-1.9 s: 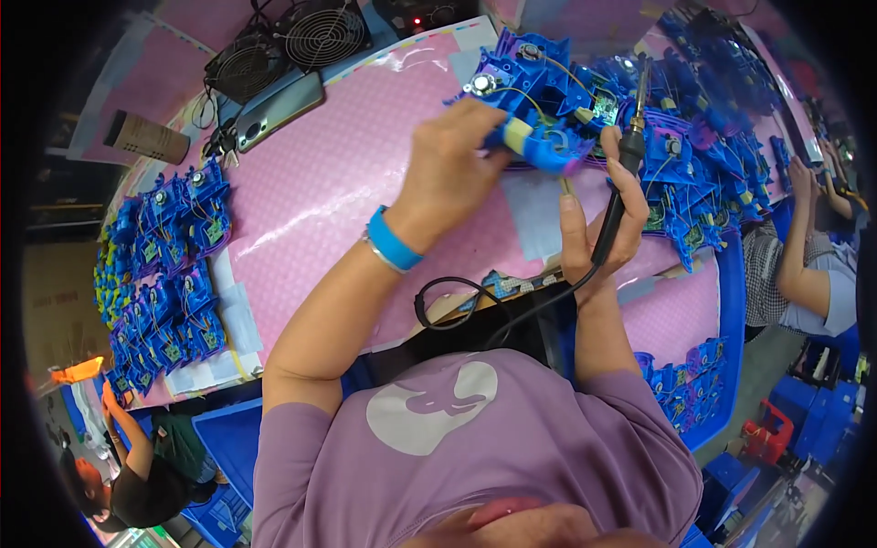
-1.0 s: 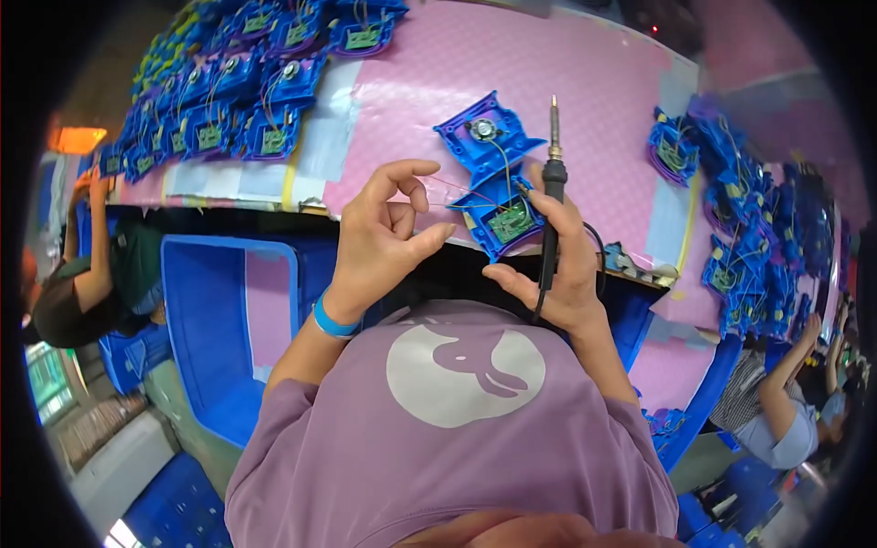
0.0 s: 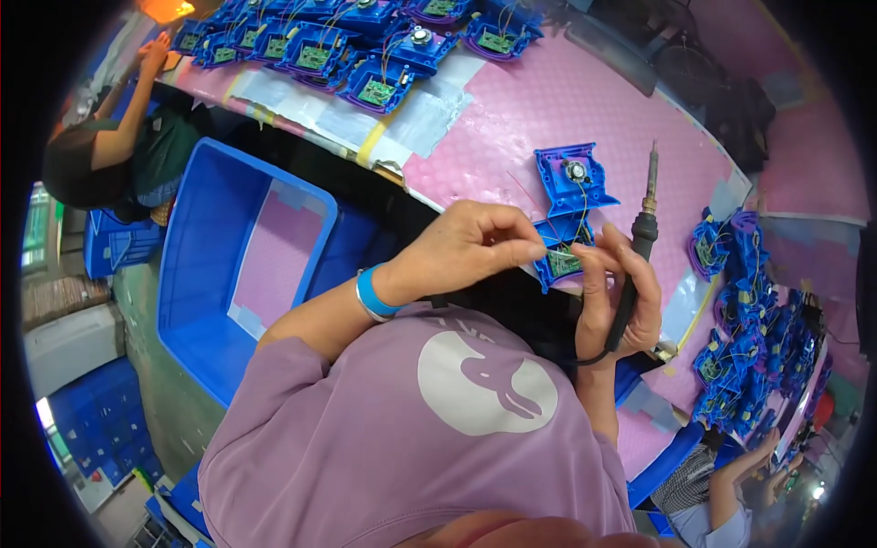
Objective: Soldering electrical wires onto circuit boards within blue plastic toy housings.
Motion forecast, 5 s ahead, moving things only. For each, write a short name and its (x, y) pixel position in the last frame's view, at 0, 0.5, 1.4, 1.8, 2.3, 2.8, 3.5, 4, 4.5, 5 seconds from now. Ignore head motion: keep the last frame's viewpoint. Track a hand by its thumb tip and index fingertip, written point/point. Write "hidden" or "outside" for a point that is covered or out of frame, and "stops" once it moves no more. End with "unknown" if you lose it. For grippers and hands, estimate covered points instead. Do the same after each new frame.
black soldering iron: (641, 247) (609, 254) (595, 245) (610, 253) (592, 229) stops
thin silver solder wire: (556, 253) (539, 170) (544, 175) (539, 172) (535, 168) (540, 167) hidden hidden hidden hidden
left hand: (541, 260)/(550, 246) (523, 178)/(516, 174) (526, 182)/(522, 177) (520, 176)/(517, 173) (517, 174)/(514, 172) (522, 174)/(521, 171) (506, 196)/(525, 189) (524, 190)/(534, 180) (523, 186)/(534, 178) (518, 192)/(534, 178)
right hand: (587, 262)/(618, 245) (601, 296)/(600, 262) (591, 278)/(588, 250) (602, 291)/(602, 265) (591, 263)/(587, 238) (587, 263)/(586, 240) (589, 264)/(586, 239) (595, 262)/(588, 236) stops

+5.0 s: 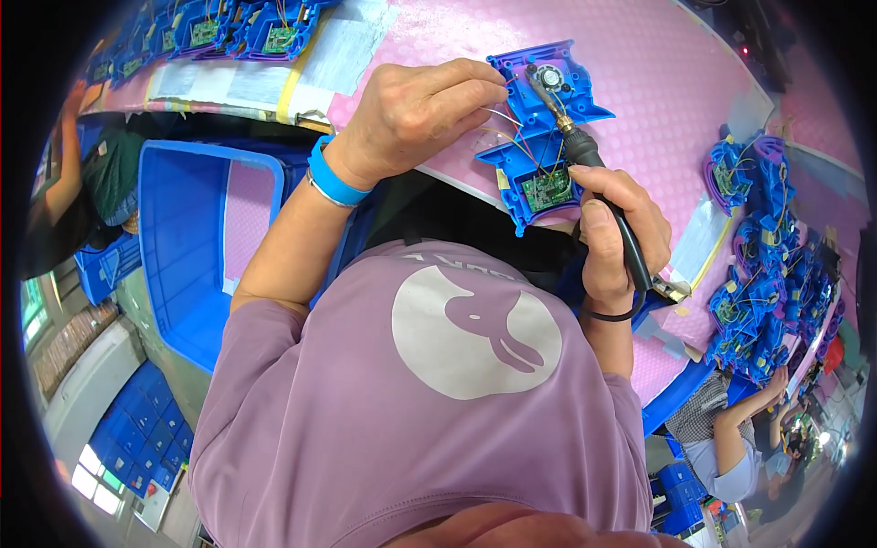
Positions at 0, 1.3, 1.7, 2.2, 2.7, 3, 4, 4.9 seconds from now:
black soldering iron: (585, 156) (608, 179) (597, 172) (597, 169) (598, 172) (612, 180) (597, 171) (607, 174)
left hand: (480, 112)/(496, 93) (492, 140)/(518, 121) (505, 129)/(524, 110) stops
right hand: (589, 205)/(580, 166) (611, 228)/(605, 193) (597, 222)/(592, 190) (601, 219)/(593, 185) (594, 223)/(591, 191) (603, 236)/(602, 200) (596, 218)/(593, 189) (607, 230)/(603, 187)

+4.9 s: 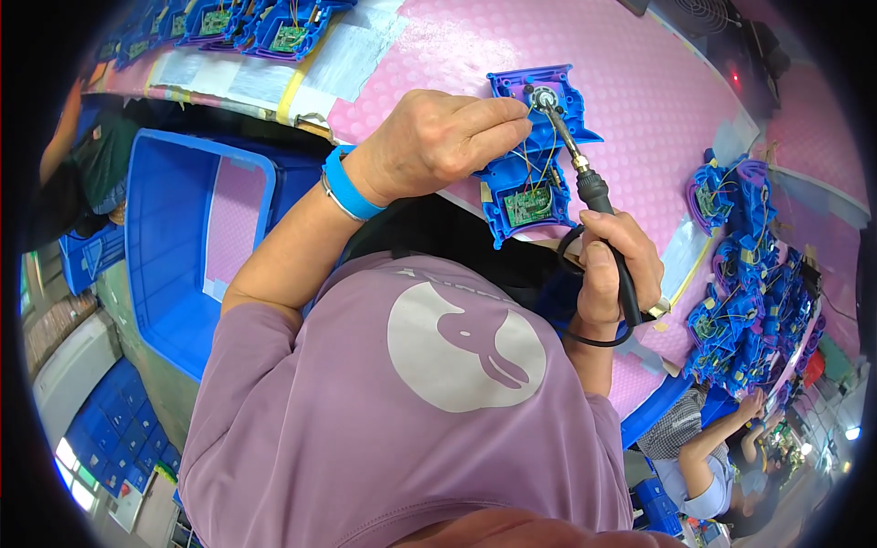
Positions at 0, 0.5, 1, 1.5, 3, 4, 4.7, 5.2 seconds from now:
black soldering iron: (595, 195) (601, 194) (611, 200) (638, 231) (722, 285) (739, 282) (614, 174) (610, 182)
blue toy housing with circuit board: (536, 153) (536, 153) (534, 154) (534, 138) (287, 5) stops
blue toy housing with circuit board: (719, 192) (719, 192) (719, 192) (719, 192) (719, 192) (671, 176) (536, 144) (536, 149)
left hand: (495, 140)/(520, 126) (495, 140)/(519, 126) (470, 183)/(487, 151) (479, 135)/(512, 131) (684, 130)/(712, 154) (640, 146)/(663, 164) (477, 133)/(489, 111) (482, 138)/(494, 130)
right hand: (593, 247)/(590, 207) (592, 246)/(593, 212) (602, 247)/(604, 218) (625, 273)/(628, 246) (705, 302)/(717, 283) (719, 295)/(732, 281) (579, 199)/(597, 171) (571, 204)/(589, 184)

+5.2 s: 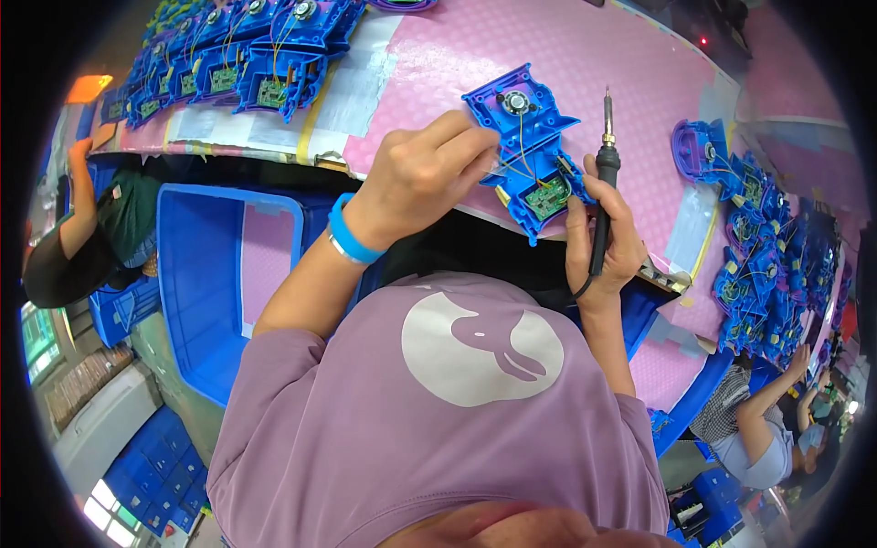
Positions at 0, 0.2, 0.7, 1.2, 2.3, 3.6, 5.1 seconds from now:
black soldering iron: (607, 171) (599, 178) (595, 192) (576, 191) (567, 187) (547, 170) (553, 170)
left hand: (484, 153)/(491, 143) (452, 180)/(462, 145) (452, 128)/(460, 91) (470, 135)/(481, 98) (477, 134)/(489, 99) (470, 122)/(480, 84) (466, 148)/(484, 126)
right hand: (577, 200)/(588, 176) (572, 202)/(581, 180) (587, 242)/(588, 210) (578, 238)/(573, 210) (570, 232)/(567, 206) (554, 215)/(545, 187) (562, 212)/(553, 184)

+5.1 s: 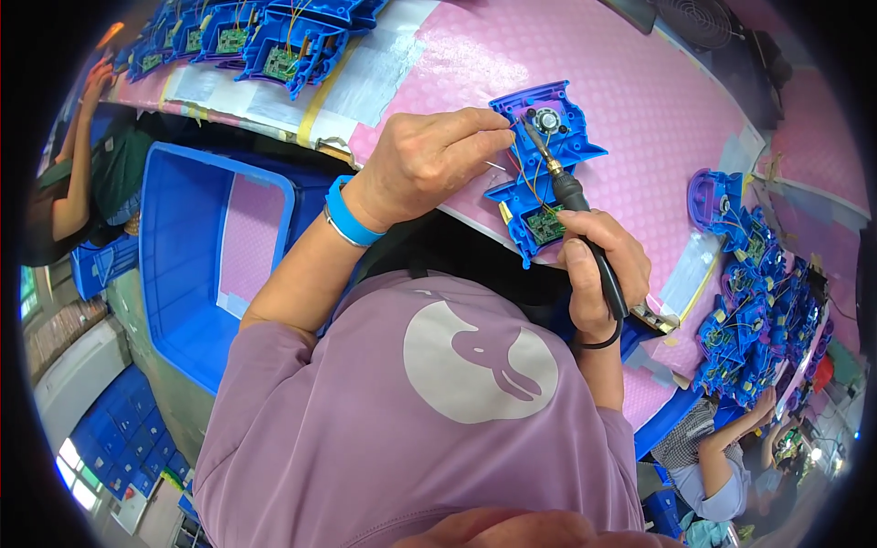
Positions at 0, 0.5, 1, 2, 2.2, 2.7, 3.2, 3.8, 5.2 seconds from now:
black soldering iron: (571, 197) (580, 198) (586, 204) (619, 212) (634, 220) (667, 245) (657, 225) (654, 215) (644, 221)
blue toy housing with circuit board: outside outside outside outside outside outside (121, 333) (116, 346) (87, 358)
thin silver solder wire: hidden hidden hidden (537, 1) (391, 59) (201, 245) (160, 328) (208, 369) (164, 391)
left hand: (482, 154)/(507, 136) (484, 150)/(508, 134) (482, 150)/(507, 135) (537, 29)/(547, 6) outside (470, 23)/(472, 21) (156, 347)/(156, 349) (138, 360)/(139, 358) (127, 406)/(124, 381)
right hand: (573, 243)/(568, 212) (574, 247)/(576, 224) (577, 256)/(581, 228) (610, 260)/(612, 231) (626, 265)/(629, 234) (660, 285)/(661, 257) (666, 263)/(657, 232) (662, 251)/(654, 226) (652, 261)/(644, 234)

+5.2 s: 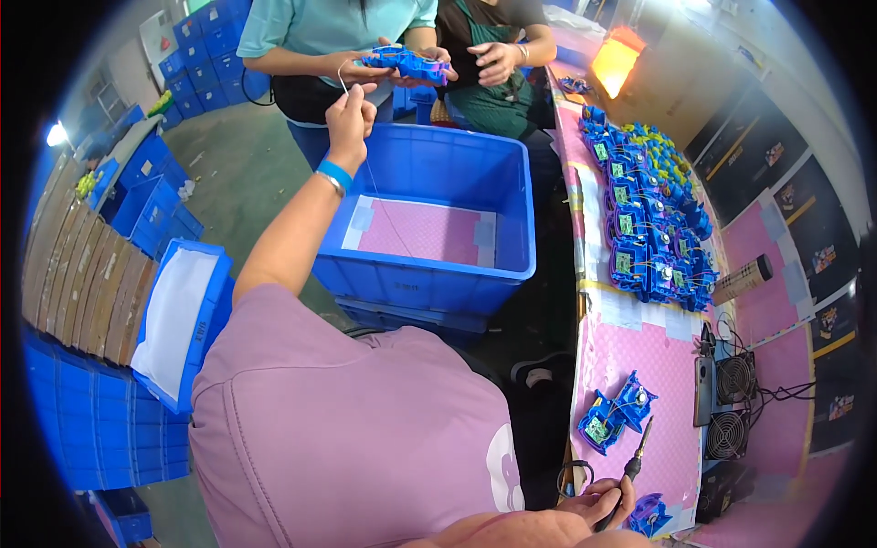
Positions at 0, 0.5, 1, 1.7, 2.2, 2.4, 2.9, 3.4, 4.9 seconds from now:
black soldering iron: (632, 470) (631, 468) (636, 462) (647, 463) (636, 466) (626, 468) (626, 455) (626, 452) (623, 445)
thin silver solder wire: (360, 137) (575, 417) (614, 405) (612, 435) (616, 411) (617, 403) (609, 408) stops
left hand: (363, 88)/(381, 94) (548, 414)/(554, 411) (592, 408)/(594, 405) (599, 432)/(598, 431) (611, 364)/(617, 363) (611, 385)/(623, 387) (603, 389)/(618, 391) (610, 396)/(625, 401) (607, 398)/(623, 401)
right hand: (616, 493)/(623, 478) (610, 490)/(621, 474) (609, 484)/(627, 472) (614, 463)/(630, 463) (612, 479)/(624, 469) (607, 483)/(618, 472) (610, 469)/(617, 460) (610, 467)/(617, 457) (611, 459)/(615, 450)

